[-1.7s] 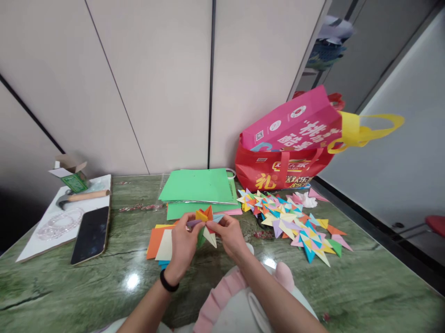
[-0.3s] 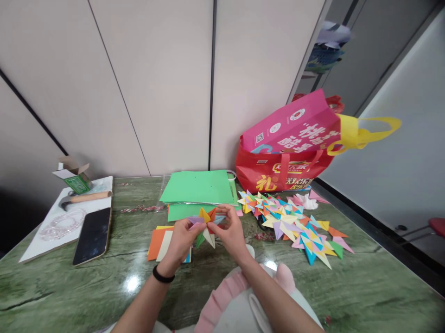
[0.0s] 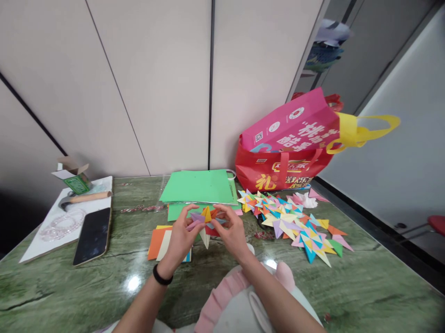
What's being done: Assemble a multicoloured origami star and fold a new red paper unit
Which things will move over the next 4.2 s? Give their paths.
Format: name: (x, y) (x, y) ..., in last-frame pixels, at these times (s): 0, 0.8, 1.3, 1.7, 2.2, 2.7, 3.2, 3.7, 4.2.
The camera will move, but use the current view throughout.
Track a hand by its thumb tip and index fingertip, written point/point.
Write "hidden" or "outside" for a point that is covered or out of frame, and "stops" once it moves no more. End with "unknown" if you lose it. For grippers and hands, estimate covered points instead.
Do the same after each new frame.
multicoloured origami star: (206, 224) (205, 225) (205, 224) (206, 225) (205, 223) (206, 224) (206, 227) (206, 232) (205, 234)
left hand: (206, 223)/(199, 208) (202, 226)/(200, 224) (199, 228)/(199, 225) (201, 226)/(199, 225) (204, 223)/(198, 221) (202, 226)/(202, 224) (202, 228)/(201, 230) (200, 232)/(201, 236) (200, 233)/(202, 241)
right hand: (213, 220)/(214, 207) (214, 220)/(212, 215) (216, 219)/(211, 213) (213, 221)/(208, 215) (214, 222)/(208, 220) (212, 221)/(206, 220) (213, 226)/(202, 220) (214, 227)/(204, 224) (212, 228)/(204, 227)

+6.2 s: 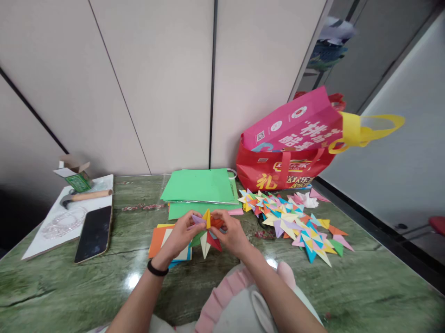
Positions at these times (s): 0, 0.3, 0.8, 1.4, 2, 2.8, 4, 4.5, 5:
multicoloured origami star: (207, 229) (207, 230) (204, 221) (209, 221) (206, 226) (206, 227) (214, 218) (209, 217) (208, 222)
left hand: (206, 224)/(204, 221) (206, 223)/(204, 223) (202, 216)/(199, 217) (206, 218)/(204, 218) (199, 216)/(193, 210) (201, 219)/(198, 208) (212, 225)/(207, 229) (203, 217)/(199, 219) (202, 221)/(202, 207)
right hand: (211, 228)/(211, 215) (213, 222)/(211, 214) (210, 219)/(214, 208) (214, 215)/(212, 219) (205, 228)/(207, 220) (206, 229)/(206, 220) (221, 211)/(221, 218) (214, 219)/(212, 215) (211, 220)/(209, 218)

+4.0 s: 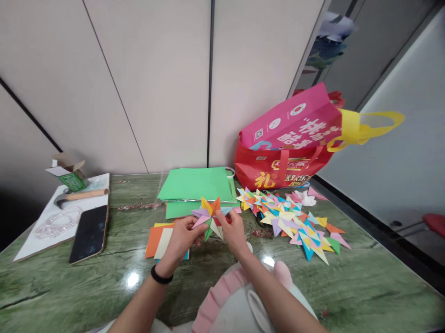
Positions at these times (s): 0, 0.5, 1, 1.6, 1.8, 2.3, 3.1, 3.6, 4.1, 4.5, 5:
multicoloured origami star: (211, 217) (206, 217) (205, 222) (204, 229) (204, 230) (203, 234) (202, 245) (202, 246) (202, 242) stops
left hand: (210, 225)/(204, 229) (200, 217)/(196, 218) (200, 220)/(199, 207) (195, 219)/(201, 210) (197, 221)/(202, 210) (199, 223)/(202, 225) (193, 230)/(195, 235) (199, 230)/(203, 235) (199, 235)/(202, 237) (201, 234)/(205, 236) (201, 231)/(201, 238)
right hand: (218, 211)/(219, 217) (211, 219)/(209, 215) (208, 219)/(206, 218) (206, 234)/(205, 225) (206, 234)/(205, 225) (207, 238)/(205, 232) (206, 250)/(200, 242) (206, 251)/(201, 243) (206, 248)/(205, 240) stops

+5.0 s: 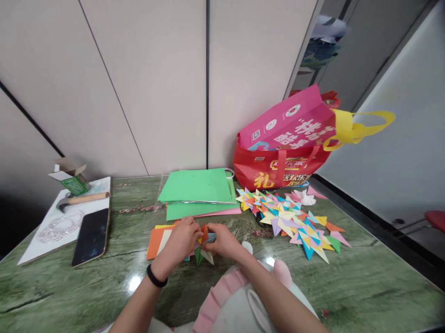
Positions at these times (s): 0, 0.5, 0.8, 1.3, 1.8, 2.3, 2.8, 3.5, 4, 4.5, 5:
multicoloured origami star: (202, 242) (211, 218) (210, 218) (206, 220) (204, 222) (194, 218) (197, 217) (199, 218) (200, 224) (200, 224) (204, 223)
left hand: (201, 232)/(201, 239) (198, 215)/(197, 212) (209, 220)/(208, 220) (206, 219)/(202, 225) (202, 214)/(201, 226) (194, 210)/(190, 224) (196, 212)/(193, 225) (197, 212)/(194, 226) (204, 225)/(194, 229) (203, 224)/(193, 228) (197, 212)/(200, 224)
right hand: (205, 247)/(204, 240) (211, 215)/(213, 214) (211, 216)/(210, 215) (216, 212)/(215, 209) (209, 216)/(209, 211) (203, 231)/(208, 209) (203, 231)/(210, 211) (205, 227)/(211, 210) (207, 229)/(210, 204) (206, 229)/(213, 206) (208, 219)/(215, 226)

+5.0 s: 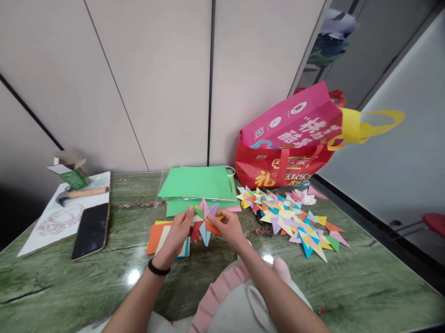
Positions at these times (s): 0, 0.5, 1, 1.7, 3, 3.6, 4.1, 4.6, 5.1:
multicoloured origami star: (204, 220) (205, 228) (202, 219) (203, 224) (204, 227) (199, 222) (194, 216) (195, 215) (197, 216)
right hand: (209, 216)/(215, 223) (207, 223)/(212, 213) (210, 213)/(214, 223) (210, 215)/(209, 222) (206, 219)/(208, 224) (202, 227)/(207, 215) (200, 228)/(206, 215) (200, 226)/(207, 215) (201, 223)/(205, 221)

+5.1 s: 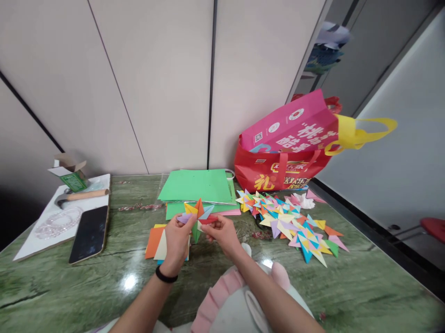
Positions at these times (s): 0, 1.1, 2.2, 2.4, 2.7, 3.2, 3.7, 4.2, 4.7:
left hand: (197, 215)/(190, 215) (202, 221)/(190, 211) (204, 219)/(200, 227) (204, 220)/(201, 227) (205, 220)/(201, 224) (202, 217)/(199, 218) (203, 220)/(199, 221) (204, 223)/(198, 219) (203, 226)/(199, 218)
right hand: (201, 227)/(205, 224) (205, 224)/(207, 213) (213, 216)/(210, 208) (213, 217)/(209, 209) (211, 220)/(209, 210) (219, 213)/(220, 200) (215, 216)/(215, 201) (213, 218)/(214, 202) (205, 230)/(205, 216)

